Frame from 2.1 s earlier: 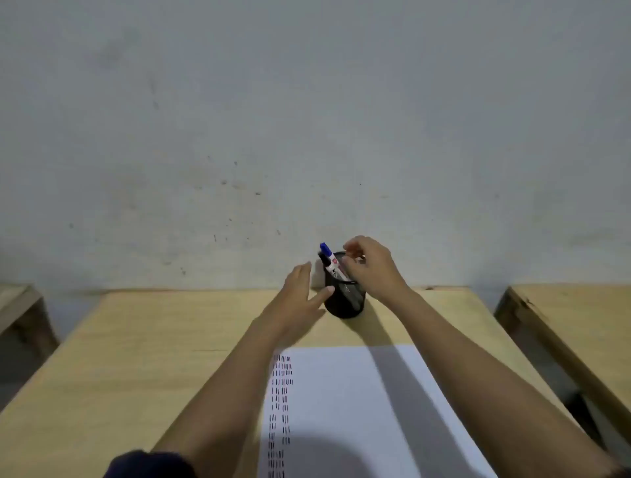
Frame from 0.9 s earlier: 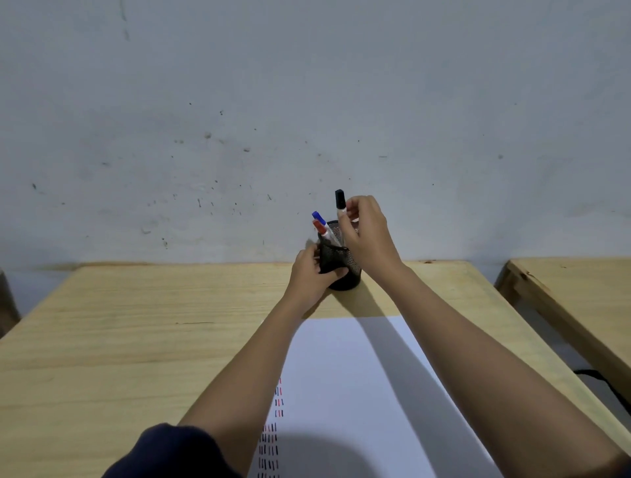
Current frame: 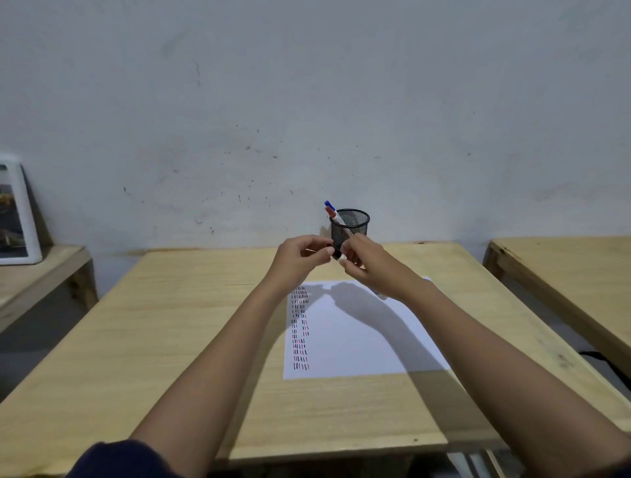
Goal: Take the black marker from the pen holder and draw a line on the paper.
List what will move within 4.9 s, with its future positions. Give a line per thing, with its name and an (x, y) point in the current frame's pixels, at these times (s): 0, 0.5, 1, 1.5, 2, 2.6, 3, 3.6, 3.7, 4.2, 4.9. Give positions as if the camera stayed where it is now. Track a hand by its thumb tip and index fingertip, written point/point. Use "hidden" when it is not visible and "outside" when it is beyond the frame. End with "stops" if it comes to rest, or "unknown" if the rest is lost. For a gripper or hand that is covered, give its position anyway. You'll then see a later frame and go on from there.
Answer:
black marker: (347, 262) (339, 263) (347, 255) (334, 255) (357, 256) (356, 261) (340, 272) (333, 274) (332, 275) (332, 275) (346, 271)
black marker cap: (336, 253) (310, 252) (314, 262) (293, 266) (268, 286) stops
left hand: (332, 251)/(335, 245) (305, 247)/(306, 248) (311, 264)/(312, 256) (289, 267)/(294, 268) (272, 290)/(268, 292) (275, 284)/(267, 274) (303, 320)/(296, 296) (303, 320)/(294, 296) (303, 321)/(294, 296) (304, 321)/(294, 296) (276, 294)/(270, 273)
right hand: (342, 260)/(344, 259) (351, 271)/(351, 273) (350, 249)/(351, 253) (327, 248)/(322, 251) (349, 250)/(344, 252) (343, 255)/(342, 258) (314, 282)/(322, 278) (312, 286)/(320, 286) (312, 287)/(320, 286) (313, 289)/(322, 288) (316, 268)/(322, 270)

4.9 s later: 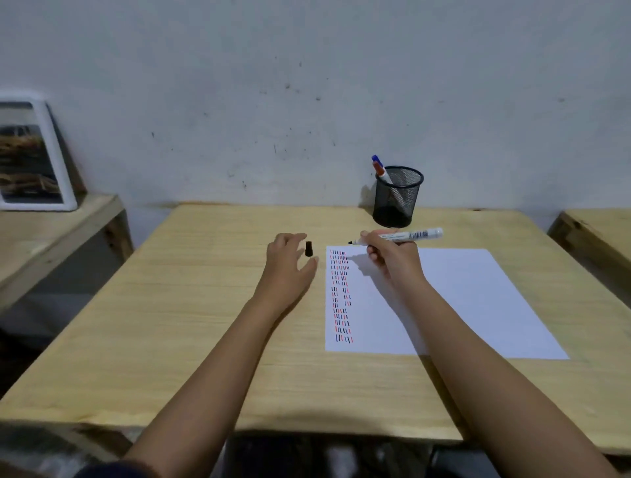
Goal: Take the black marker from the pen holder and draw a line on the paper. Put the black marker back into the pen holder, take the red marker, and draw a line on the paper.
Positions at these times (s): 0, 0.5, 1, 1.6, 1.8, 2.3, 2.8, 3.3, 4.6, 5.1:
black marker: (397, 238) (417, 230) (425, 232) (403, 230) (393, 223) (389, 238) (428, 139) (392, 169) (396, 179) (396, 179)
red marker: (390, 187) (390, 187) (390, 187) (390, 187) (390, 187) (390, 187) (390, 187) (390, 187) (397, 168) (420, 161)
black marker cap: (309, 248) (345, 230) (373, 230) (355, 228) (344, 216) (379, 194) (436, 106) (382, 150) (388, 155) (388, 155)
red marker cap: (378, 168) (378, 168) (378, 168) (378, 168) (378, 168) (378, 168) (378, 168) (378, 168) (394, 145) (395, 147)
left hand: (316, 258)/(309, 235) (346, 233)/(346, 229) (373, 233)/(375, 225) (352, 230)/(358, 223) (343, 215)/(347, 210) (383, 190)/(383, 183) (398, 202)/(377, 187) (403, 205)/(389, 187) (399, 203)/(387, 190) (383, 152)/(384, 142)
right hand: (362, 232)/(370, 235) (384, 226)/(386, 224) (390, 225)/(395, 224) (380, 222)/(381, 220) (399, 222)/(395, 214) (382, 239)/(385, 232) (422, 143)/(423, 137) (396, 175)/(391, 171) (396, 159)/(391, 151) (412, 157)/(397, 149)

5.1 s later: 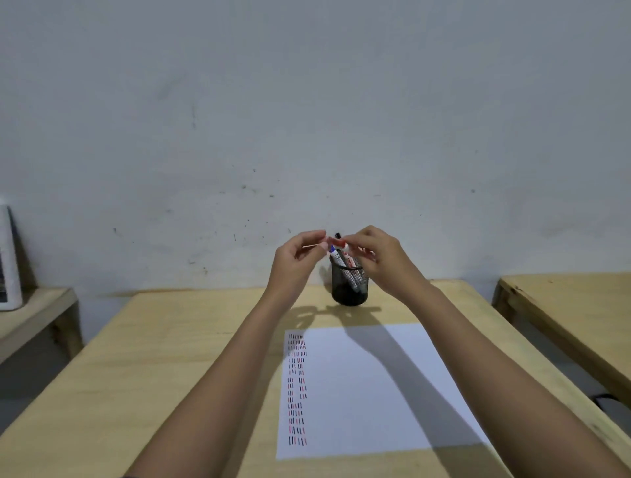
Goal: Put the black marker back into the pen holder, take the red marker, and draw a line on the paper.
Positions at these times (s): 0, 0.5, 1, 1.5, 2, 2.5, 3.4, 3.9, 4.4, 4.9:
red marker: (360, 250) (349, 288) (351, 309) (357, 308) (356, 312) (334, 327) (334, 326) (348, 325) (360, 302) (364, 290)
red marker cap: (335, 241) (318, 284) (311, 308) (265, 331) (270, 333) (268, 339) (268, 339) (268, 339) (270, 327) (305, 295)
left hand: (325, 246)/(326, 236) (315, 285)/(318, 277) (306, 303)/(312, 306) (263, 328)/(263, 336) (272, 333)/(266, 330) (304, 382)/(295, 350) (304, 382)/(292, 347) (303, 382)/(291, 346) (272, 330)/(272, 323) (301, 295)/(301, 290)
right hand: (351, 249)/(338, 241) (354, 292)/(350, 288) (347, 299)/(344, 303) (350, 298)/(347, 301) (335, 311)/(339, 312) (314, 337)/(323, 335) (314, 339)/(323, 332) (322, 326)/(334, 322) (336, 297)/(337, 299) (342, 283)/(340, 287)

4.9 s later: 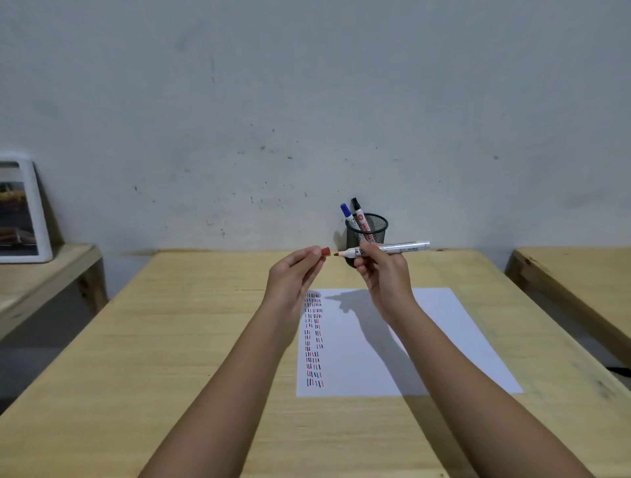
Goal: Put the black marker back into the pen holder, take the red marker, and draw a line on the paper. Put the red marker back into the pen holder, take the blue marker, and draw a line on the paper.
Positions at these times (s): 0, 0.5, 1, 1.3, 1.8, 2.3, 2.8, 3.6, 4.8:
red marker: (383, 249) (381, 254) (363, 255) (361, 256) (388, 200) (361, 220) (354, 225) stops
blue marker: (355, 227) (355, 227) (355, 227) (355, 227) (355, 227) (355, 227) (355, 227) (369, 204) (350, 254)
red marker cap: (324, 252) (338, 259) (323, 252) (332, 235) (395, 176) (359, 203) (346, 211) (348, 206) (348, 206)
blue marker cap: (345, 210) (345, 210) (345, 210) (345, 210) (345, 210) (345, 210) (345, 210) (372, 182) (318, 241)
left hand: (320, 253)/(320, 248) (337, 258)/(338, 254) (320, 252)/(319, 245) (330, 229)/(330, 223) (355, 230)/(343, 222) (375, 247)/(362, 229) (374, 249)/(358, 232) (373, 249)/(359, 230) (329, 243)/(331, 241)
right hand: (360, 243)/(359, 246) (354, 248)/(355, 251) (361, 252)/(362, 247) (363, 271)/(362, 257) (382, 205)/(387, 199) (359, 225)/(360, 220) (359, 226)/(352, 221) (371, 200)/(368, 197) (366, 260)/(362, 259)

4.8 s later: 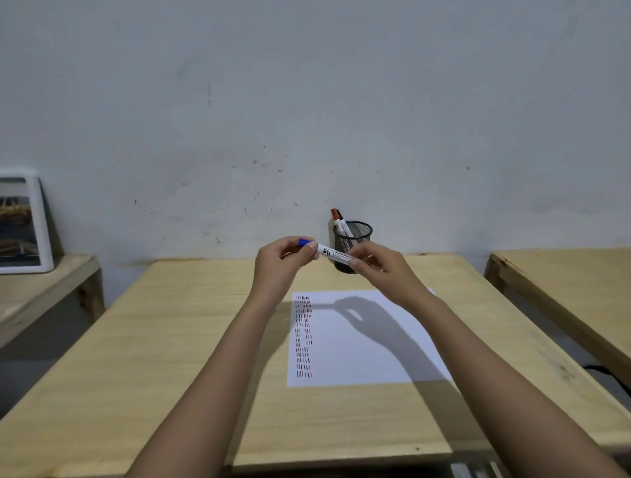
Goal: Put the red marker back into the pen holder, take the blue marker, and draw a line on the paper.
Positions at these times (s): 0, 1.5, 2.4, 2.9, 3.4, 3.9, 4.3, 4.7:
blue marker: (334, 255) (362, 275) (341, 284) (339, 284) (349, 284) (365, 270) stops
blue marker cap: (305, 243) (280, 295) (279, 299) (279, 299) (279, 299) (280, 296) (306, 274) (320, 271)
left hand: (315, 246)/(317, 243) (284, 296)/(276, 288) (312, 339)/(303, 313) (312, 339)/(303, 313) (312, 340)/(303, 313) (288, 292)/(283, 281) (303, 270)/(307, 270) (314, 266)/(318, 266)
right hand: (349, 260)/(346, 260) (338, 278)/(348, 273) (320, 294)/(323, 295) (319, 294)/(321, 294) (326, 291)/(328, 290) (344, 263)/(342, 266) stops

